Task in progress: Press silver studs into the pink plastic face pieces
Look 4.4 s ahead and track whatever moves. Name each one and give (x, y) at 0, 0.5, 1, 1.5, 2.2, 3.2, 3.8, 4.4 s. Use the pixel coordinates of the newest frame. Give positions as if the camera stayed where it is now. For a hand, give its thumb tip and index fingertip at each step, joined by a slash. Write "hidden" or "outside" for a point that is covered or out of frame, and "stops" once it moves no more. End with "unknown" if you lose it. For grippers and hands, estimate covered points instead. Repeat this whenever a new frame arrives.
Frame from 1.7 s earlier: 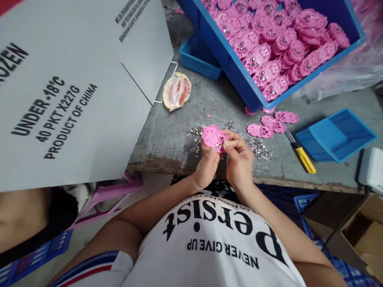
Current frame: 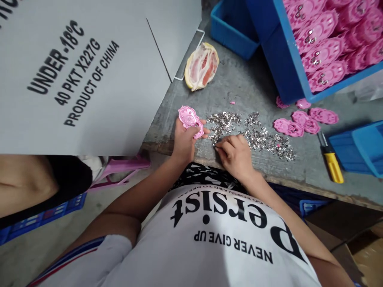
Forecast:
pink plastic face piece: (191, 121) (194, 119) (225, 127) (234, 132) (234, 132) (246, 142) (246, 145) (246, 132)
left hand: (203, 127)/(194, 117) (208, 127)/(198, 116) (243, 138)/(228, 127) (254, 145)/(238, 132) (248, 144)/(238, 131) (252, 153)/(256, 131) (252, 156)/(258, 133) (258, 142)/(252, 131)
right hand: (218, 146)/(215, 146) (220, 140)/(217, 144) (237, 134)/(235, 139) (249, 139)/(246, 145) (249, 141)/(247, 145) (253, 143)/(252, 150) (251, 145)/(252, 151) (289, 143)/(286, 143)

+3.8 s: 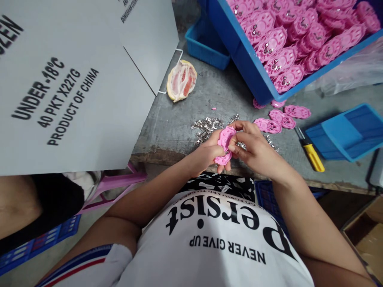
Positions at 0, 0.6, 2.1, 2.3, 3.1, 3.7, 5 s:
pink plastic face piece: (225, 146) (223, 135) hidden hidden hidden hidden hidden
pink plastic face piece: (267, 126) (267, 126) (267, 126) (267, 126) (262, 125) (265, 121) (234, 134)
left hand: (229, 155)/(235, 133) (233, 142)/(229, 132) (241, 5)/outside (241, 5)/outside (223, 110)/(231, 88) (208, 147)/(213, 130) (245, 137)/(239, 128)
right hand: (229, 146)/(231, 151) (263, 140)/(262, 140) (287, 157)/(282, 156) (290, 156)/(284, 156) (269, 128)/(259, 123) (268, 127)/(264, 120) (280, 152)/(274, 154)

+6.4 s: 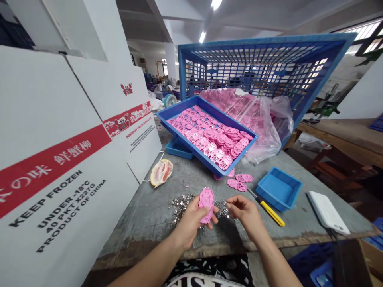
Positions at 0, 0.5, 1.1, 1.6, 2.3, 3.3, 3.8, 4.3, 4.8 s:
pink plastic face piece: (206, 205) (197, 208) (201, 213) (198, 202) (201, 201) (201, 203) (202, 205) (201, 205) (190, 204)
left hand: (213, 207)/(211, 200) (208, 209)/(203, 204) (209, 218)/(207, 210) (210, 208)/(203, 202) (193, 193)/(205, 193) (205, 212)/(202, 190) (207, 216)/(203, 193) (205, 215)/(202, 193) (195, 210)/(193, 192)
right hand: (224, 203)/(227, 203) (204, 211)/(207, 215) (206, 215)/(207, 217) (206, 208)/(210, 215) (209, 203)/(211, 209) (210, 207)/(211, 212) (208, 208)/(211, 213) unknown

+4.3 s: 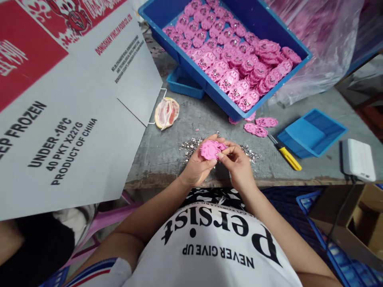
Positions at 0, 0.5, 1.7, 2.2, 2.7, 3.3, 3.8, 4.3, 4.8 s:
pink plastic face piece: (213, 149) (200, 148) (205, 153) (204, 166) (203, 167) (202, 169) (202, 169) (205, 170) (203, 141)
left hand: (218, 159)/(214, 137) (206, 153)/(202, 135) (211, 156)/(212, 143) (211, 166)/(210, 160) (210, 169)/(211, 163) (209, 169)/(210, 165) (208, 170)/(208, 170) (213, 178)/(212, 172) (211, 142)/(209, 141)

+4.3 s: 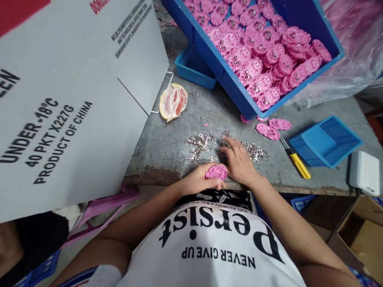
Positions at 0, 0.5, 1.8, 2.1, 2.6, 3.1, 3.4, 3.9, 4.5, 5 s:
pink plastic face piece: (216, 172) (216, 139) (190, 149) (196, 147) (193, 146) (206, 151) (211, 152) (212, 152) (220, 160) (222, 162)
left hand: (225, 182)/(223, 175) (226, 142)/(222, 140) (197, 149)/(194, 143) (204, 146)/(202, 142) (200, 144)/(198, 141) (219, 157)/(211, 148) (225, 158)/(216, 150) (225, 159)/(217, 150) (223, 153)/(225, 150) (226, 155)/(229, 152)
right hand: (218, 160)/(220, 147) (235, 137)/(238, 127) (220, 160)/(217, 157) (227, 159)/(225, 156) (214, 159)/(214, 161) (223, 155)/(224, 158) (223, 158)/(222, 161) (226, 161)/(225, 163) (228, 159)/(229, 164) (227, 163)/(228, 168)

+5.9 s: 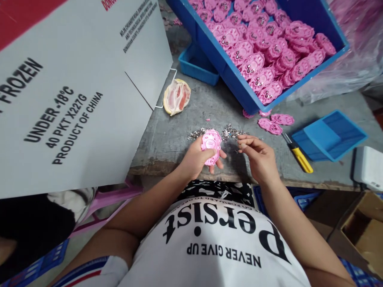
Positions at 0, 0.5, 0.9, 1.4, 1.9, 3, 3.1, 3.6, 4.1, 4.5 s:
pink plastic face piece: (211, 147) (191, 141) (196, 140) (202, 142) (206, 145) (182, 125) (183, 123) (202, 121) (201, 128) (200, 126)
left hand: (220, 152)/(217, 142) (201, 142)/(196, 136) (206, 142)/(201, 137) (210, 143)/(207, 140) (215, 147)/(211, 142) (193, 127)/(183, 122) (194, 126)/(185, 122) (211, 125)/(203, 120) (212, 135)/(206, 127) (213, 132)/(204, 125)
right hand: (239, 145)/(239, 145) (241, 150)/(240, 149) (241, 153)/(240, 152) (236, 151)/(237, 153) (234, 151)/(237, 151) (236, 147)/(237, 145) (238, 148)/(237, 146) (218, 152)/(213, 149) (240, 153)/(236, 150) (229, 148)/(227, 147)

